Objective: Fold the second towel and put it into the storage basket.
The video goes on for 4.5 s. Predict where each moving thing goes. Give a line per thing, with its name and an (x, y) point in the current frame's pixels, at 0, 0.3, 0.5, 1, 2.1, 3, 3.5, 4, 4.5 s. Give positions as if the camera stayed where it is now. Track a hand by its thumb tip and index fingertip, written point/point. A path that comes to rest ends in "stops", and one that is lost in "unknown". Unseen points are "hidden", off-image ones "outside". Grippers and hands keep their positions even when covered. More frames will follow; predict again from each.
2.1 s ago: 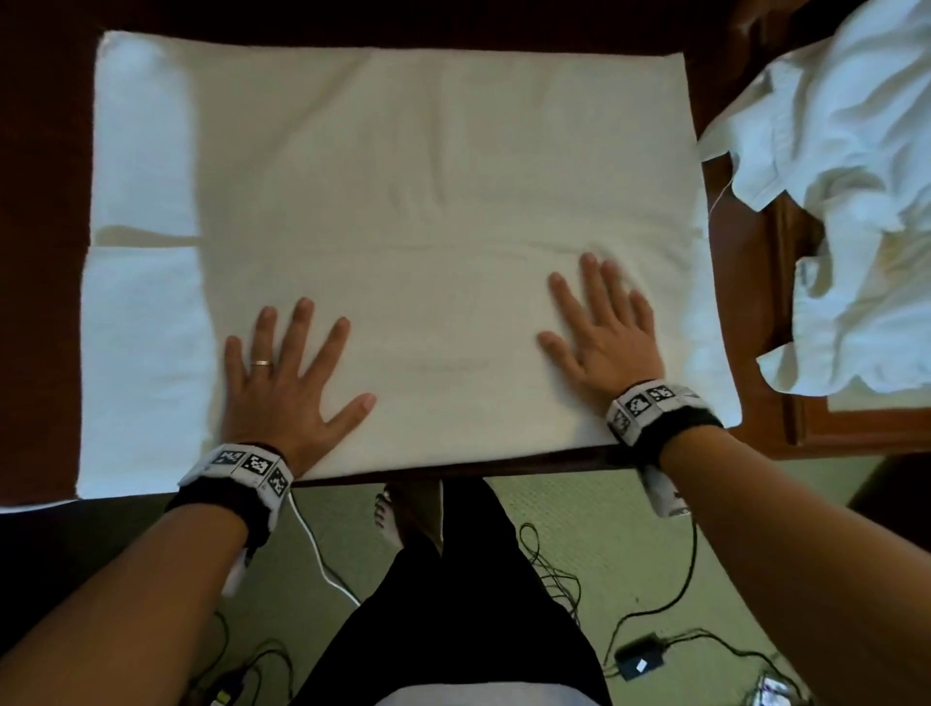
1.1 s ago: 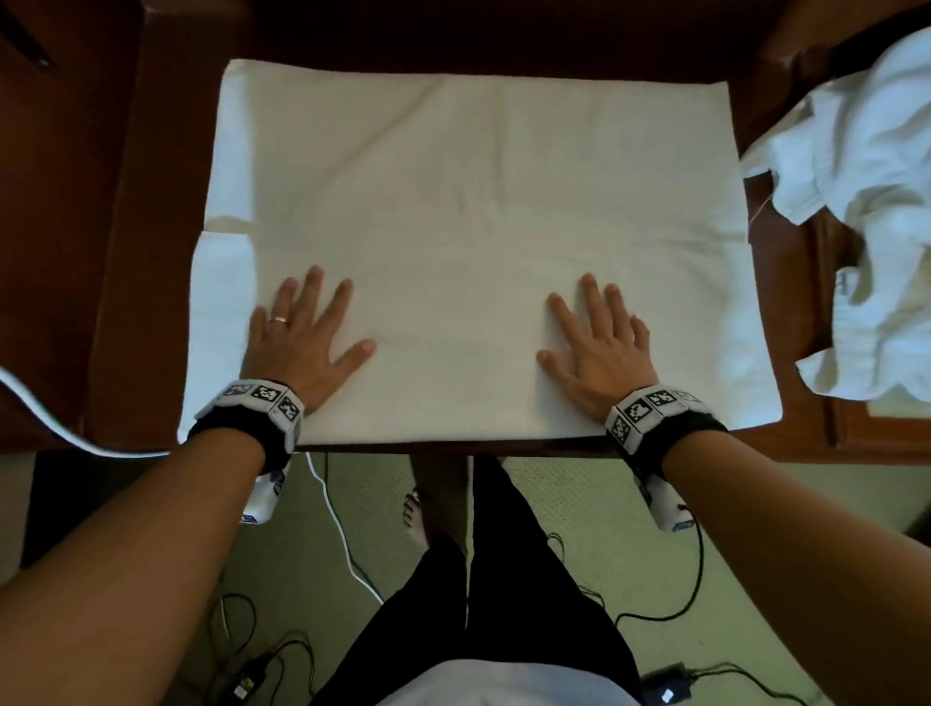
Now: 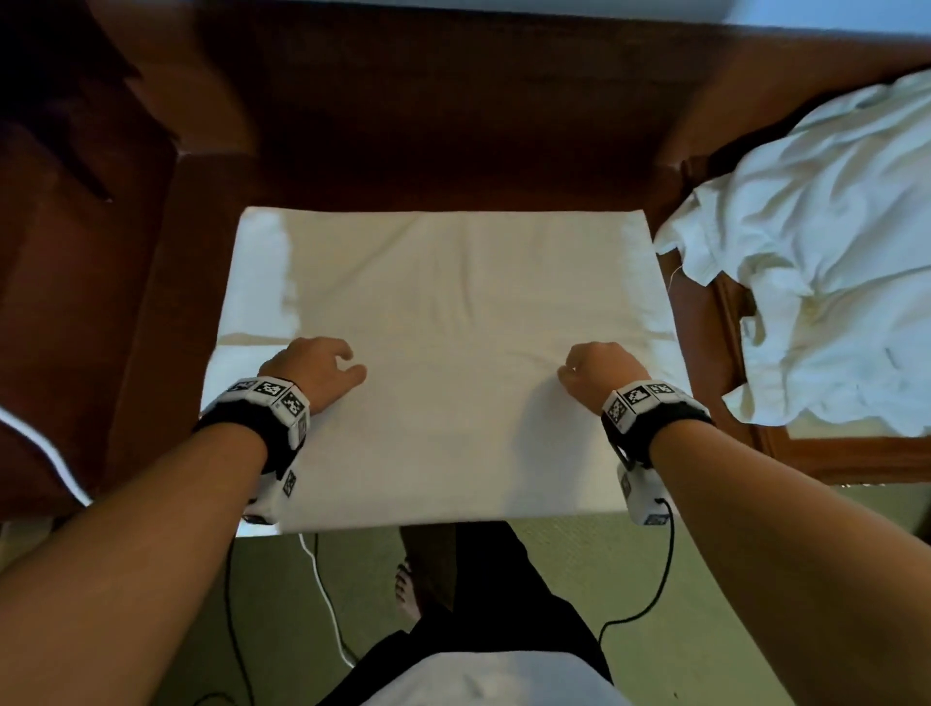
white hotel towel with gold lettering: (444, 357) (444, 357) (444, 357) (459, 299) (446, 388) (457, 382) stops
left hand: (366, 368)/(350, 361) (357, 267)/(344, 250) (347, 241)/(346, 209) (332, 199)/(324, 192) (325, 463)/(342, 417) (332, 465)/(347, 437) (256, 473)/(275, 424) (357, 427)/(348, 384) (396, 407)/(374, 360)
right hand: (568, 367)/(573, 370) (567, 261)/(561, 247) (573, 234)/(567, 205) (585, 199)/(591, 195) (639, 458)/(617, 406) (672, 464)/(653, 424) (540, 455)/(519, 415) (484, 439)/(485, 395) (444, 410)/(449, 371)

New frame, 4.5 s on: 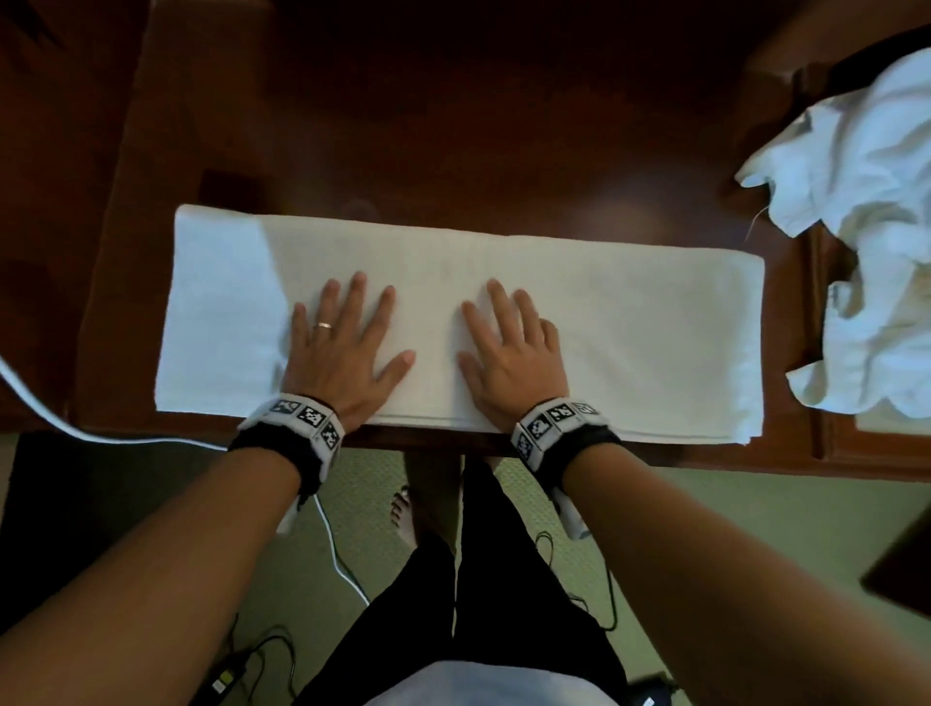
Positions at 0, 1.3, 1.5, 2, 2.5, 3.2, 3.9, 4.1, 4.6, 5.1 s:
white hotel towel with gold lettering: (463, 328) (575, 256) (686, 181) (595, 252) (619, 262) (608, 277) (603, 279) (603, 279) (601, 275) (628, 306)
left hand: (407, 349)/(384, 291) (409, 310)/(392, 267) (449, 334)/(432, 330) (427, 253)/(434, 203) (493, 334)/(513, 312) (537, 348)/(512, 322) (613, 217)/(620, 150) (594, 192)/(588, 122) (563, 279)/(502, 260) (610, 300)/(551, 257)
right hand: (462, 359)/(472, 312) (854, 147)/(876, 134) outside (539, 378)/(544, 340) (664, 395)/(658, 371) (635, 403)/(640, 384) (665, 243)/(693, 205) (660, 234)/(681, 197) (641, 322)/(670, 334) (684, 349)/(710, 362)

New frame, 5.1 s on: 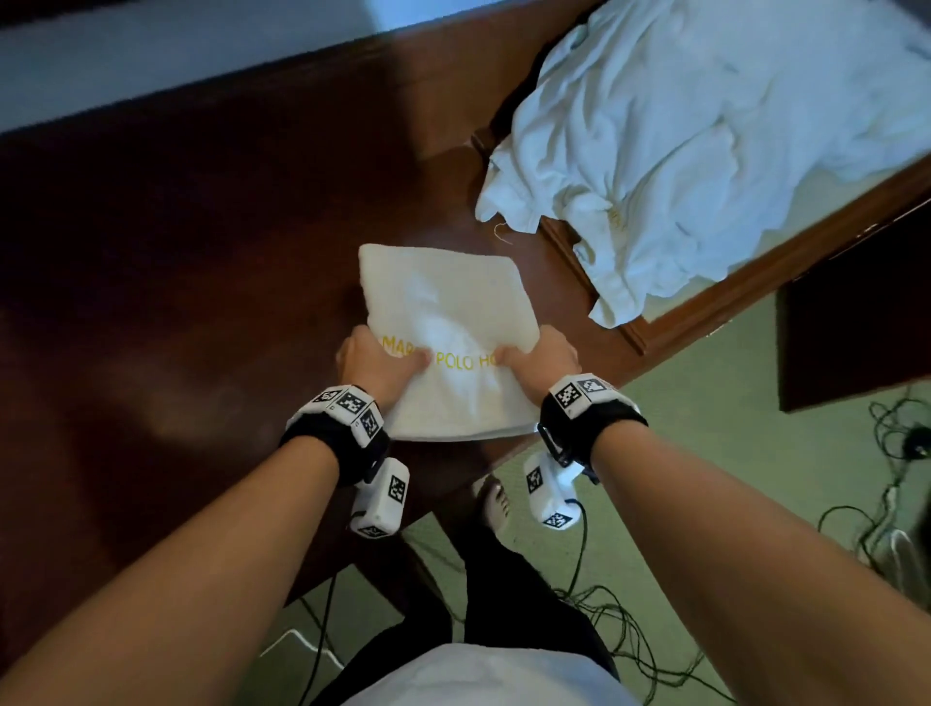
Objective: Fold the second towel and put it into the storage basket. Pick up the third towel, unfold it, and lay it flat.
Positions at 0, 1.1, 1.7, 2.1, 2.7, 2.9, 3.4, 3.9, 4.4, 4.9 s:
white hotel towel with gold lettering: (451, 342) outside outside outside outside outside outside outside stops
left hand: (431, 348)/(381, 343) outside outside outside outside outside outside outside/(917, 49) outside (803, 9)/(784, 10)
right hand: (499, 347)/(525, 343) outside outside outside outside outside outside outside outside (896, 3)/(876, 11)

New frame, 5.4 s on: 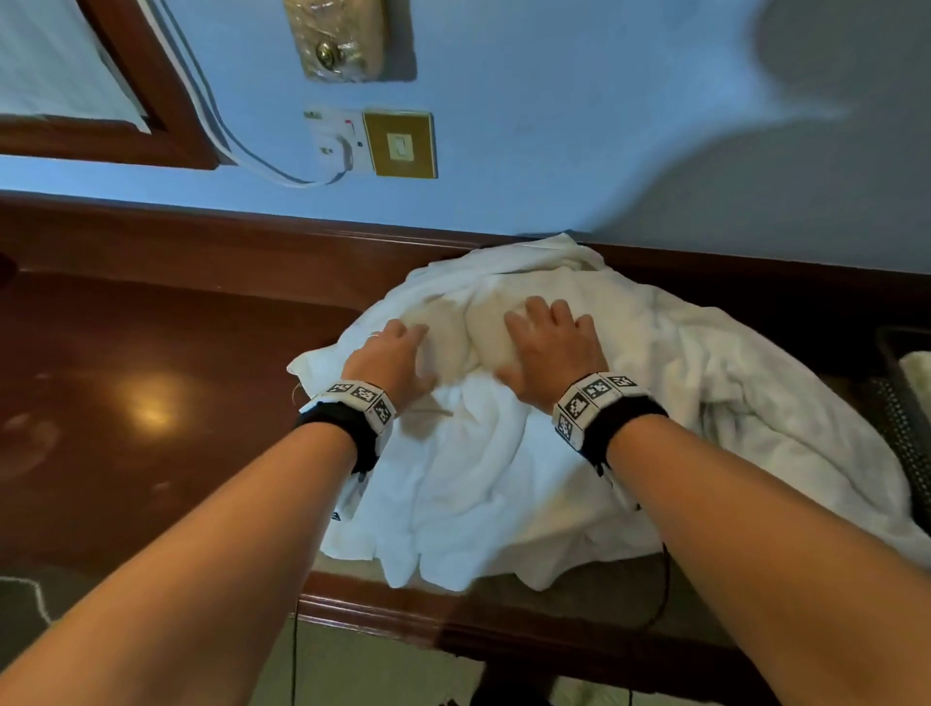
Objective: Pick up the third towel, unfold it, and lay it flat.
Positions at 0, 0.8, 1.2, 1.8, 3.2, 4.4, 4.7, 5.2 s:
white hotel towel with gold lettering: (480, 408) (440, 387) (362, 393) (373, 386) (114, 327) (128, 377) (145, 332) (147, 342)
left hand: (434, 379)/(424, 331) (379, 224)/(378, 224) (283, 325)/(282, 308) (247, 196)/(242, 205) outside outside outside outside
right hand: (499, 374)/(513, 325) (500, 274)/(510, 246) (305, 182)/(314, 169) (454, 248)/(466, 216) outside/(5, 256) outside (182, 260)/(206, 287) outside

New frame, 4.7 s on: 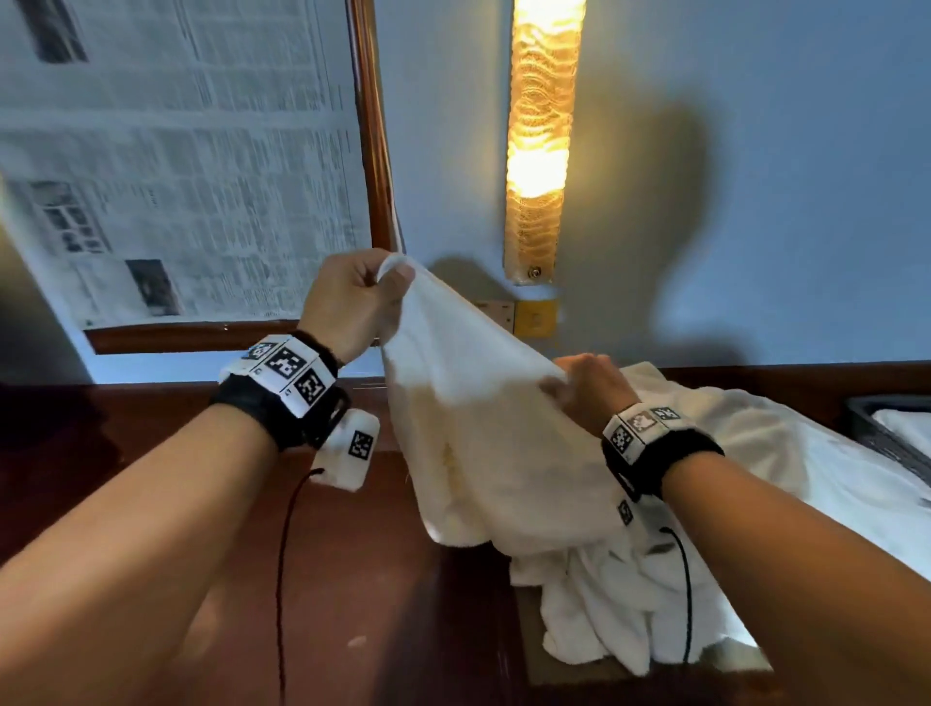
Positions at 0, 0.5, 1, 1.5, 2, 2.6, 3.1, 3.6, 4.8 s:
white hotel towel with gold lettering: (495, 437) (534, 434) (581, 424) (566, 469) outside outside outside outside outside
left hand: (408, 264)/(411, 297) (511, 288)/(483, 334) (514, 253)/(497, 302) (566, 270)/(574, 316) (214, 336)/(200, 416) outside outside outside outside
right hand: (545, 380)/(556, 395) (533, 306)/(528, 304) (692, 364)/(673, 357) (599, 275)/(596, 284) (427, 488)/(435, 495) (119, 642)/(141, 673) (31, 595)/outside (120, 668)/(136, 671) outside

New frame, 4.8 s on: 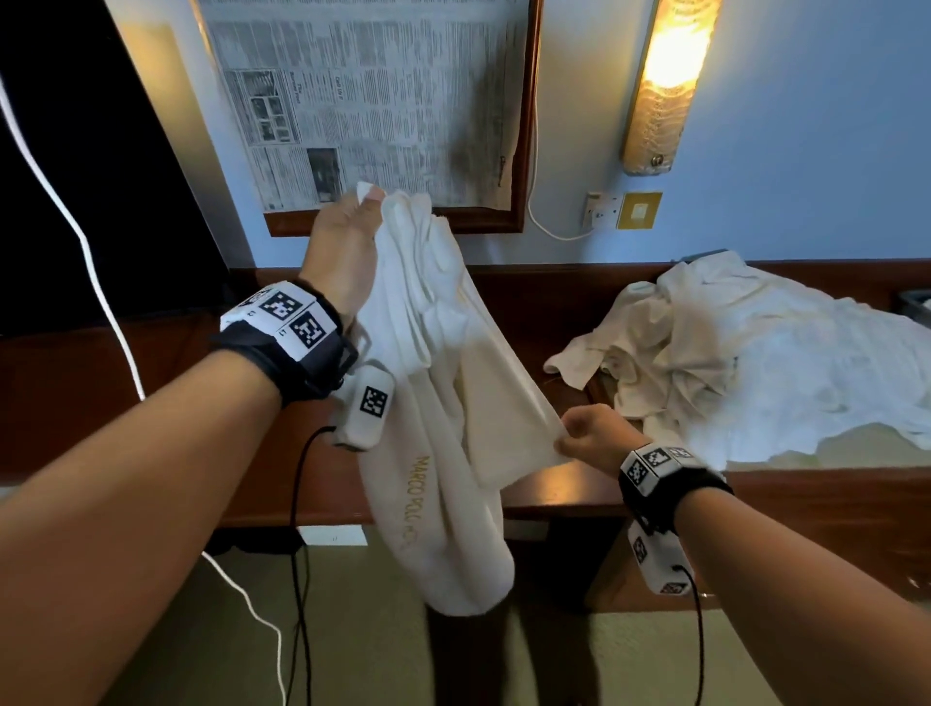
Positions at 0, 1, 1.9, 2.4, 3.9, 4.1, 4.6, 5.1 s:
white hotel towel with gold lettering: (444, 415) (451, 421) (450, 389) (454, 413) (425, 444) (427, 445) (439, 432) (429, 440)
left hand: (384, 205)/(395, 221) (364, 113)/(380, 100) outside/(459, 30) (421, 76)/(453, 114) (409, 253)/(397, 288) (451, 268)/(434, 296) (423, 248)/(393, 282) (332, 235)/(335, 269)
right hand: (559, 445)/(565, 448) (439, 67)/(443, 71) outside/(452, 6) (435, 55)/(447, 92) (482, 394)/(473, 391) (455, 310)/(451, 306) (474, 410)/(477, 425) (633, 543)/(632, 553)

